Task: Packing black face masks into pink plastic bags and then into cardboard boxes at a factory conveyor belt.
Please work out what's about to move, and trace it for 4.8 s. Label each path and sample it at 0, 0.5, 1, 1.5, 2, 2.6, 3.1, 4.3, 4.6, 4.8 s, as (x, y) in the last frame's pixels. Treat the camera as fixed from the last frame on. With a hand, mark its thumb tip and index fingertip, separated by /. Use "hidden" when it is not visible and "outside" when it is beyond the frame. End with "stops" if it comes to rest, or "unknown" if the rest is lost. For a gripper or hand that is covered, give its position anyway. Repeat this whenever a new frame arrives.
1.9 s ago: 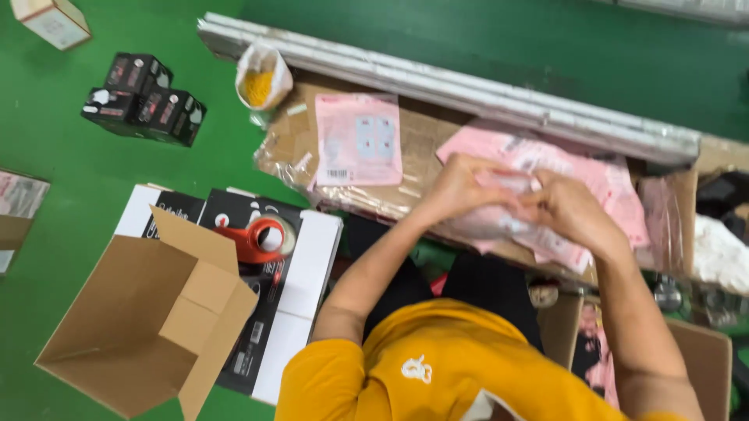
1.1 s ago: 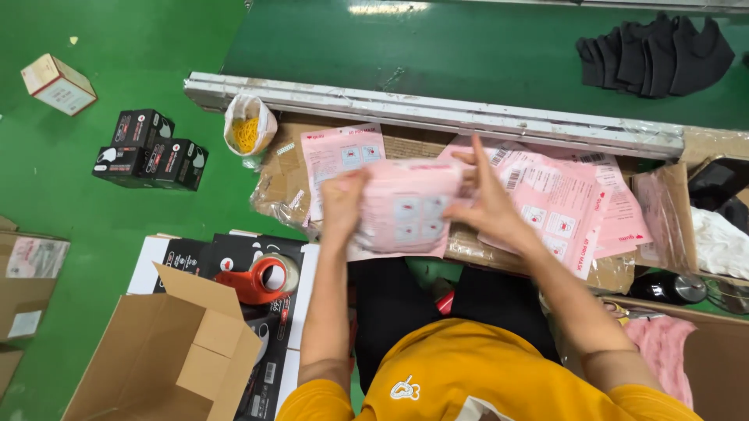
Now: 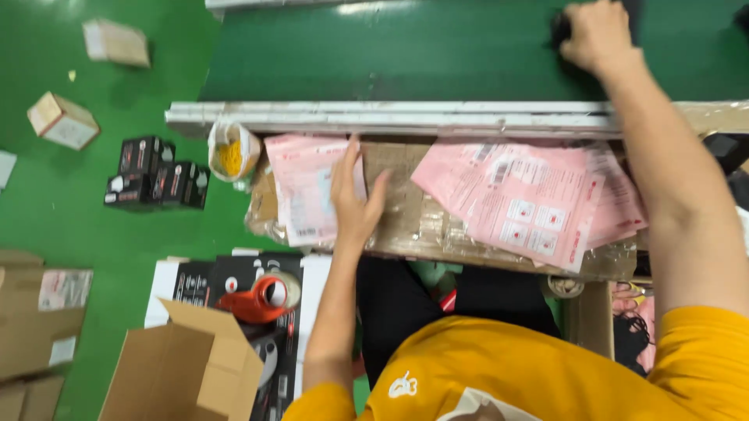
pink plastic mask bag: (532, 205) (532, 205) (532, 205) (532, 205) (532, 205) (532, 205) (532, 205) (527, 207) (573, 223) (543, 239)
stack of black face masks: (594, 26) outside (506, 21) (470, 116) (569, 283) (468, 225) (550, 255) (574, 251) (588, 248) (568, 247)
left hand: (385, 172)/(355, 140) (494, 71)/outside (512, 92)/outside (477, 101)/(429, 46) (383, 255)/(378, 201) (493, 230)/(469, 186) (543, 240)/(557, 224) (549, 217)/(540, 161) (570, 252)/(574, 198) (558, 243)/(566, 190)
right hand: (567, 45)/(571, 28) (530, 87)/outside (503, 56)/(508, 26) (526, 92)/(522, 66) (560, 210)/(557, 198) (520, 222)/(547, 174) (550, 229)/(581, 179) (559, 235)/(580, 220) (589, 248)/(591, 224) (564, 252)/(575, 230)

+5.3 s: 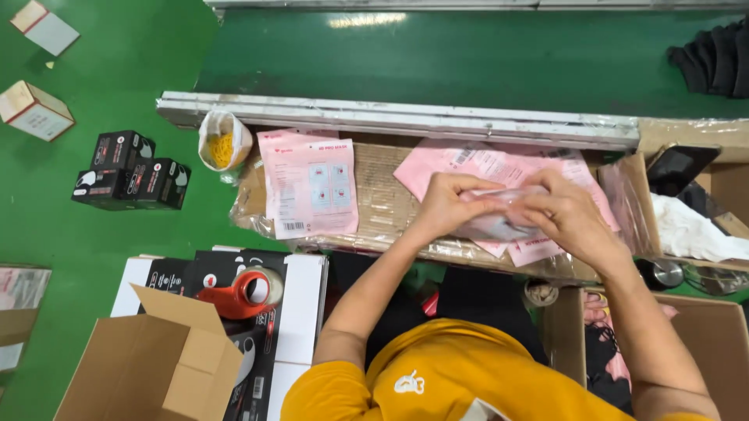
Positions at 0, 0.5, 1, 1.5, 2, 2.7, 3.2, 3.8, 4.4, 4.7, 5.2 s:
pink plastic mask bag: (501, 213) (474, 227) (420, 223) (341, 179) (323, 170) (334, 187) stops
stack of black face masks: (714, 61) (714, 61) (714, 61) (714, 61) (714, 61) (535, 23) (495, 176) (489, 191) (515, 211) (511, 194) (540, 233)
left hand: (498, 205)/(499, 186) (484, 215)/(483, 202) (419, 206)/(416, 198) (299, 147)/(305, 155) (350, 176)/(339, 162) (472, 100)/(416, 1) (492, 217)/(469, 145) (483, 203)/(464, 154) (417, 196)/(450, 175) (495, 232)/(493, 182) (508, 234)/(519, 226)
right hand: (521, 216)/(516, 204) (502, 210)/(503, 209) (431, 205)/(439, 202) (360, 205)/(387, 143) (431, 59)/outside (545, 26)/(537, 19) (501, 207)/(507, 151) (512, 205)/(515, 176) (552, 193)/(552, 173) (550, 197)/(556, 179) (532, 214)/(567, 166)

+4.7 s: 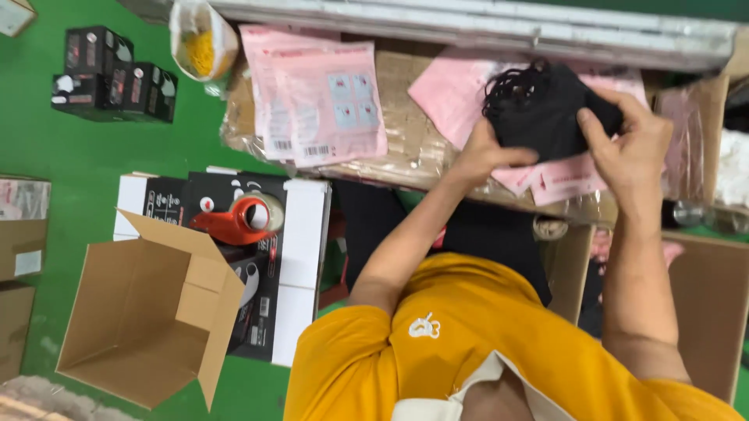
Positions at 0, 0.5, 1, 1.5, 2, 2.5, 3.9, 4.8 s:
pink plastic mask bag: (503, 175) (503, 175) (503, 175) (551, 105) (601, 104) (548, 147) (416, 136) (342, 54)
stack of black face masks: (548, 113) (568, 166) (686, 124) (619, 146) (589, 128) (571, 119) hidden hidden
left hand: (516, 159)/(520, 98) (528, 161)/(542, 152) (551, 145)/(548, 121) (556, 148)/(561, 131) (586, 122)/(592, 61) (545, 140)/(551, 101) (441, 93)/(447, 91) (364, 83)/(348, 61)
right hand: (589, 118)/(601, 96) (564, 139)/(622, 79) (652, 141)/(700, 116) (598, 158)/(622, 138) (596, 149)/(596, 128) (582, 158)/(587, 136) (463, 107)/(489, 81) outside

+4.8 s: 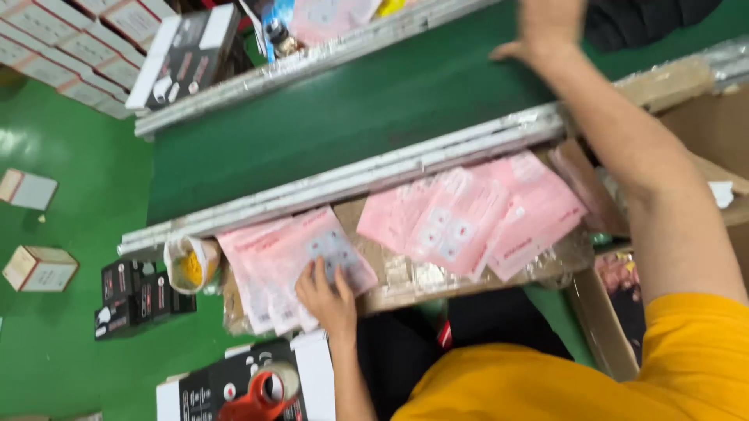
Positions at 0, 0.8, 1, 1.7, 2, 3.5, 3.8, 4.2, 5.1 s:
pink plastic mask bag: (316, 260) (332, 290) stops
pink plastic mask bag: (460, 220) (460, 220) (460, 220) (460, 220) (460, 220) (460, 220) (460, 220) (480, 251) (510, 267)
stack of black face masks: (647, 21) (467, 208) (514, 203) (552, 245) (613, 235) (633, 212) (643, 229) (599, 239) (557, 211)
left hand: (340, 271)/(322, 261) (450, 262)/(410, 198) (481, 263)/(448, 211) (533, 281)/(520, 232) (528, 328)/(491, 245) (528, 259)/(516, 245) (524, 268)/(515, 252) (523, 269)/(521, 266) (524, 274)/(501, 220)
right hand: (494, 63)/outside (484, 255)/(458, 170) (544, 285)/(543, 165) (555, 265)/(552, 240) (673, 261)/(674, 240) (593, 255)/(609, 232) (600, 271)/(623, 233) (570, 281)/(578, 243) (554, 253)/(553, 240)

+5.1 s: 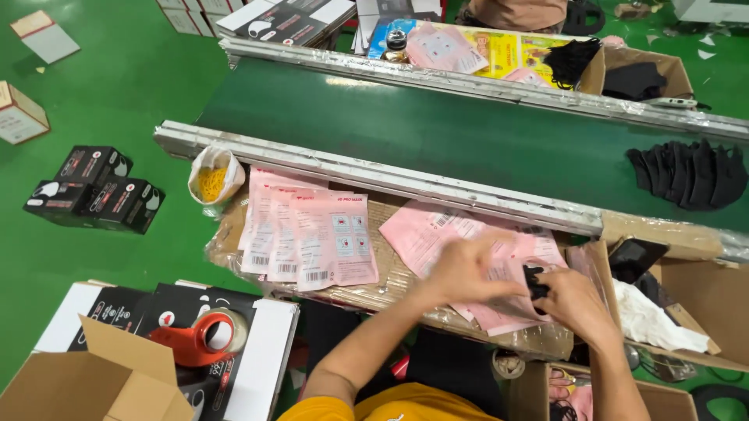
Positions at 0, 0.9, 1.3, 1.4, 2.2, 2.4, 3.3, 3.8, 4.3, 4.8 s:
pink plastic mask bag: (258, 210) (258, 210) (258, 210) (258, 210) (258, 210) (258, 210) (258, 210) (258, 210) (258, 210) (311, 185)
pink plastic mask bag: (266, 230) (266, 230) (266, 230) (266, 230) (266, 230) (266, 230) (266, 230) (266, 230) (296, 231) (343, 225)
pink plastic mask bag: (287, 234) (287, 234) (287, 234) (287, 234) (287, 234) (294, 222) (272, 244) outside hidden hidden
pink plastic mask bag: (334, 240) (334, 240) (334, 240) (334, 240) (334, 240) (344, 277) (294, 250) outside hidden hidden
pink plastic mask bag: (509, 287) (496, 280) (489, 278) (476, 282) (341, 226) (338, 227) (311, 260) outside (108, 414) (108, 414)
left hand: (523, 292)/(520, 243) (492, 276)/(496, 263) (494, 280)/(495, 270) (478, 276)/(479, 264) (332, 222)/(274, 220) (348, 236)/(288, 217) (321, 282)/(231, 267) outside (302, 309)/(265, 307) (325, 241)/(313, 222)
right hand: (537, 301)/(540, 290) (518, 274)/(515, 267) (518, 272)/(524, 269) (516, 280)/(523, 273) (365, 230)/(383, 208) (356, 238)/(371, 213) (358, 294)/(337, 266) outside/(137, 390) (258, 256)/(261, 233) (345, 237)/(367, 187)

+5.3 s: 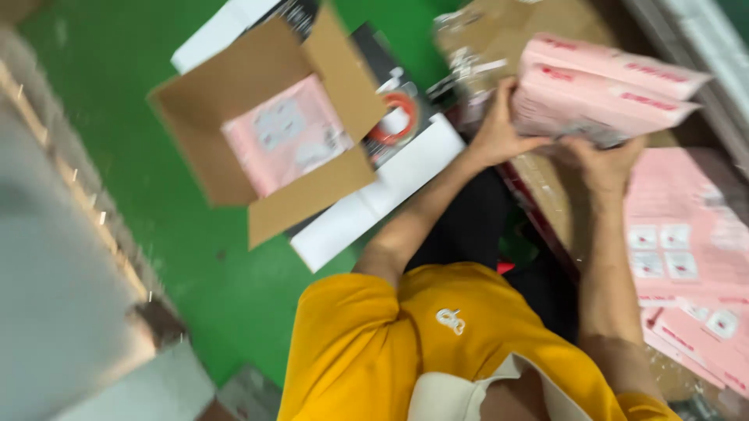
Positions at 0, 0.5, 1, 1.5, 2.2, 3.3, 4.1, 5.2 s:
pink plastic mask bag: (614, 64) (289, 163) hidden hidden hidden hidden hidden hidden
pink plastic mask bag: (599, 105) (293, 164) (318, 143) stops
stack of black face masks: outside outside outside outside (702, 182) (669, 228) (672, 189) outside
left hand: (548, 147)/(516, 81) (413, 257)/(378, 272) (471, 216)/(458, 222) (619, 240)/(656, 237) (594, 203)/(615, 118) (580, 219)/(600, 137) (602, 225)/(622, 164) (696, 315)/(713, 301)
right hand: (563, 143)/(623, 103) (305, 244)/(289, 218) (521, 41)/outside outside (594, 210)/(681, 144) (678, 233)/(678, 209) (669, 189)/(681, 176) outside

